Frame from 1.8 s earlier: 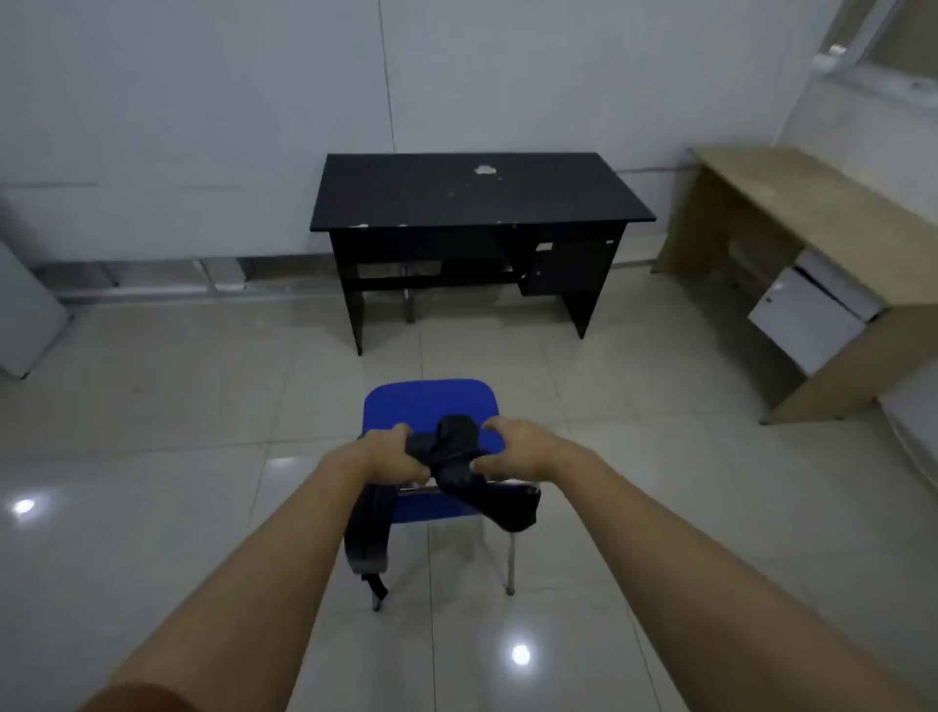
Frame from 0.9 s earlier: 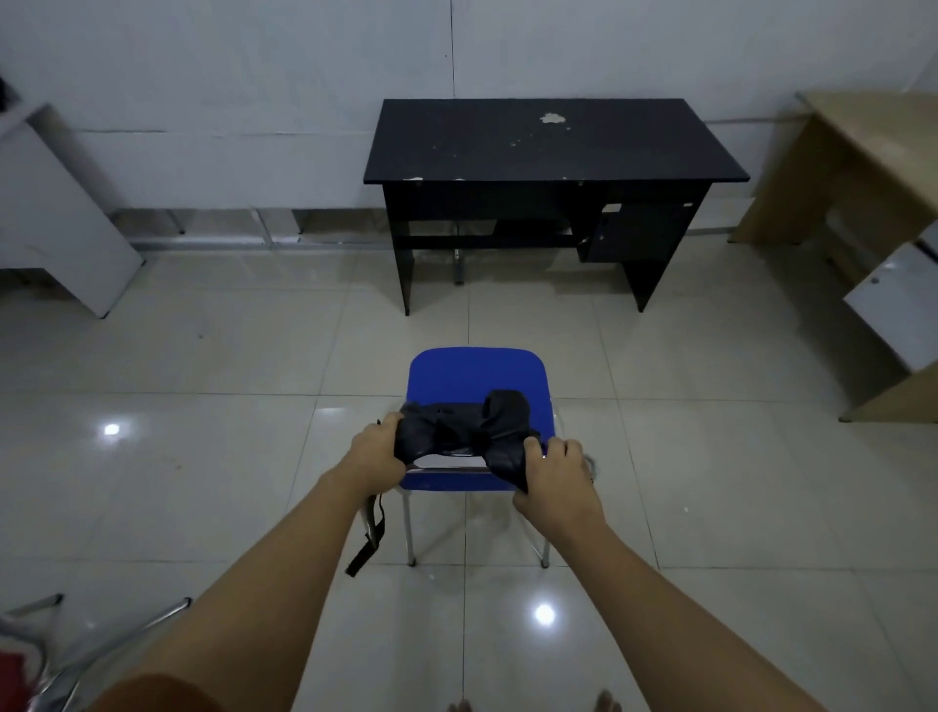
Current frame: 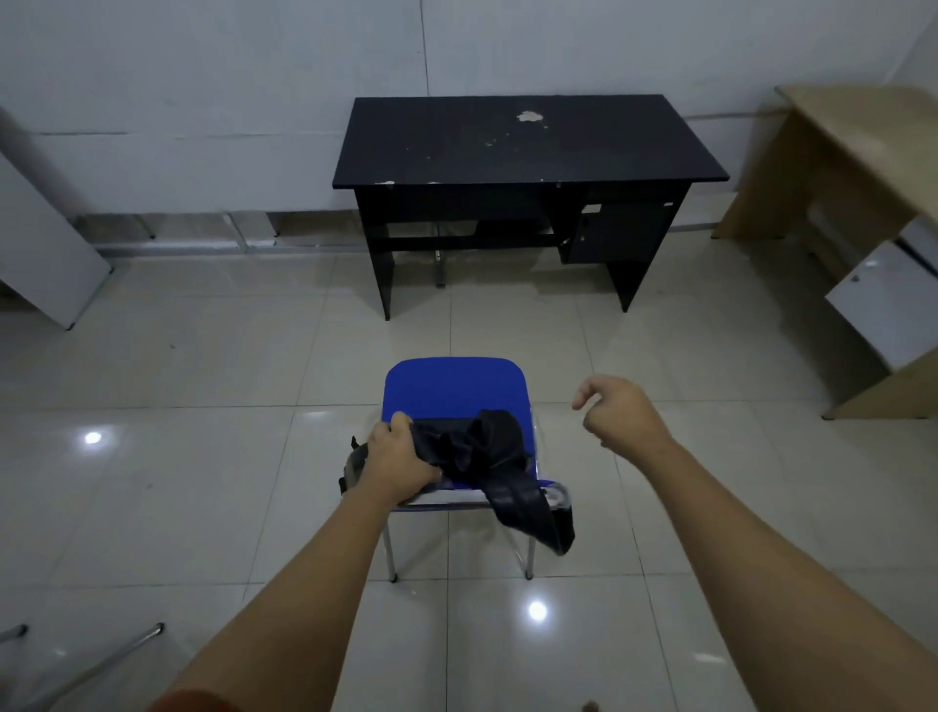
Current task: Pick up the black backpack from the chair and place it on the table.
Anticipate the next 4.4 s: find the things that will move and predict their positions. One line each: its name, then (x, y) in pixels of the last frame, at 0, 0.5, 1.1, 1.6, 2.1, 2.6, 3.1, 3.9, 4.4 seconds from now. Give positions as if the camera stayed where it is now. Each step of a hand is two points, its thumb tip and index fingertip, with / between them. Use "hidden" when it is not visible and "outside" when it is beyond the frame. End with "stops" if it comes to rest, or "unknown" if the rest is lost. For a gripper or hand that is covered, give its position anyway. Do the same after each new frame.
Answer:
black backpack: (466, 455) (477, 446) (470, 446) (459, 448) (480, 406) (617, 293) (722, 199) (702, 85) (668, 48)
left hand: (444, 474)/(411, 435) (483, 464)/(468, 431) (478, 446)/(459, 440) (448, 439)/(438, 432) (484, 335)/(486, 338) (663, 134)/(661, 145) outside/(773, 17) outside outside
right hand: (602, 421)/(577, 409) (536, 519)/(534, 460) (513, 474)/(507, 420) (494, 478)/(513, 430) (484, 406)/(524, 345) (685, 228)/(690, 193) (827, 66)/(817, 35) outside outside

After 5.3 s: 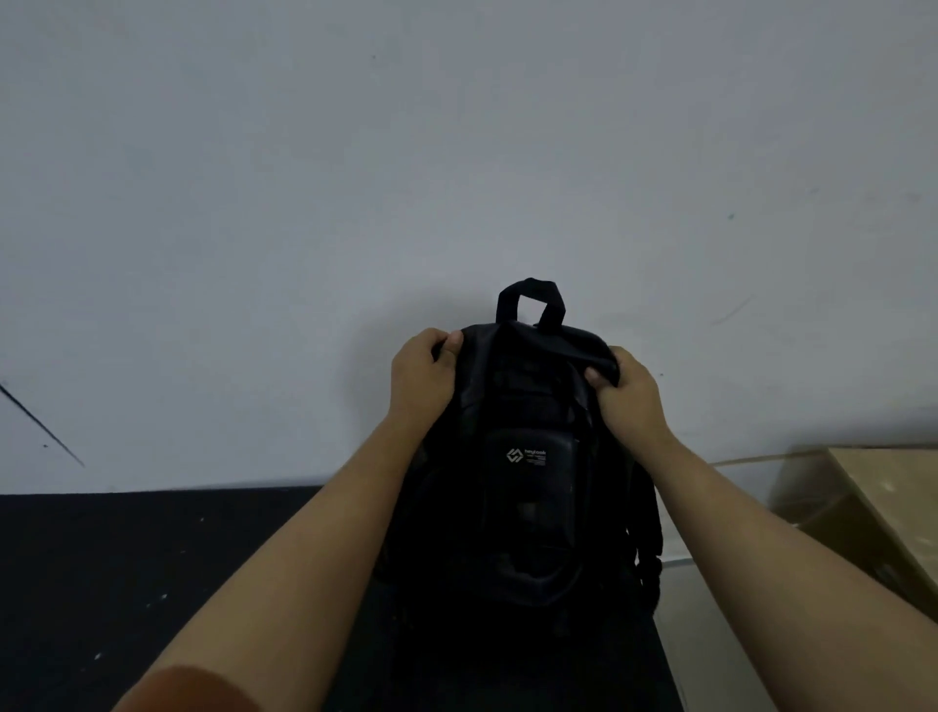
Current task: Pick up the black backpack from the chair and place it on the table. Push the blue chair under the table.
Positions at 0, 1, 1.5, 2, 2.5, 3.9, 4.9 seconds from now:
black backpack: (522, 473) (518, 463) (511, 465) (508, 454) stops
left hand: (454, 333)/(457, 352) (466, 361)/(429, 357) (448, 467)/(386, 390) unknown
right hand: (592, 374)/(586, 357) (572, 374)/(602, 341) (624, 482)/(619, 417) unknown

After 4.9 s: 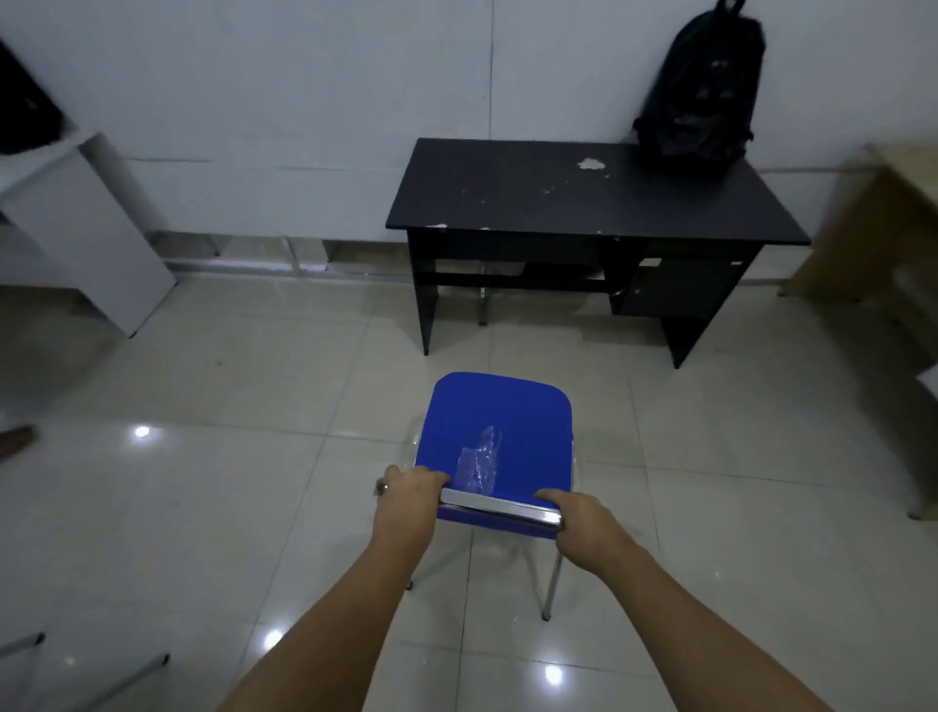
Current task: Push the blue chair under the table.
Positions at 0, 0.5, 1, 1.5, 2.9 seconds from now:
blue chair: (494, 455) (524, 377) (543, 312) (548, 260) (573, 235)
left hand: (426, 495)/(439, 485) (469, 399)/(476, 386) (504, 329)/(504, 316) (515, 258)/(518, 254) (540, 219)/(543, 212)
right hand: (562, 534)/(535, 497) (574, 423)/(555, 399) (590, 339)/(573, 322) (586, 275)/(576, 264) (616, 225)/(601, 217)

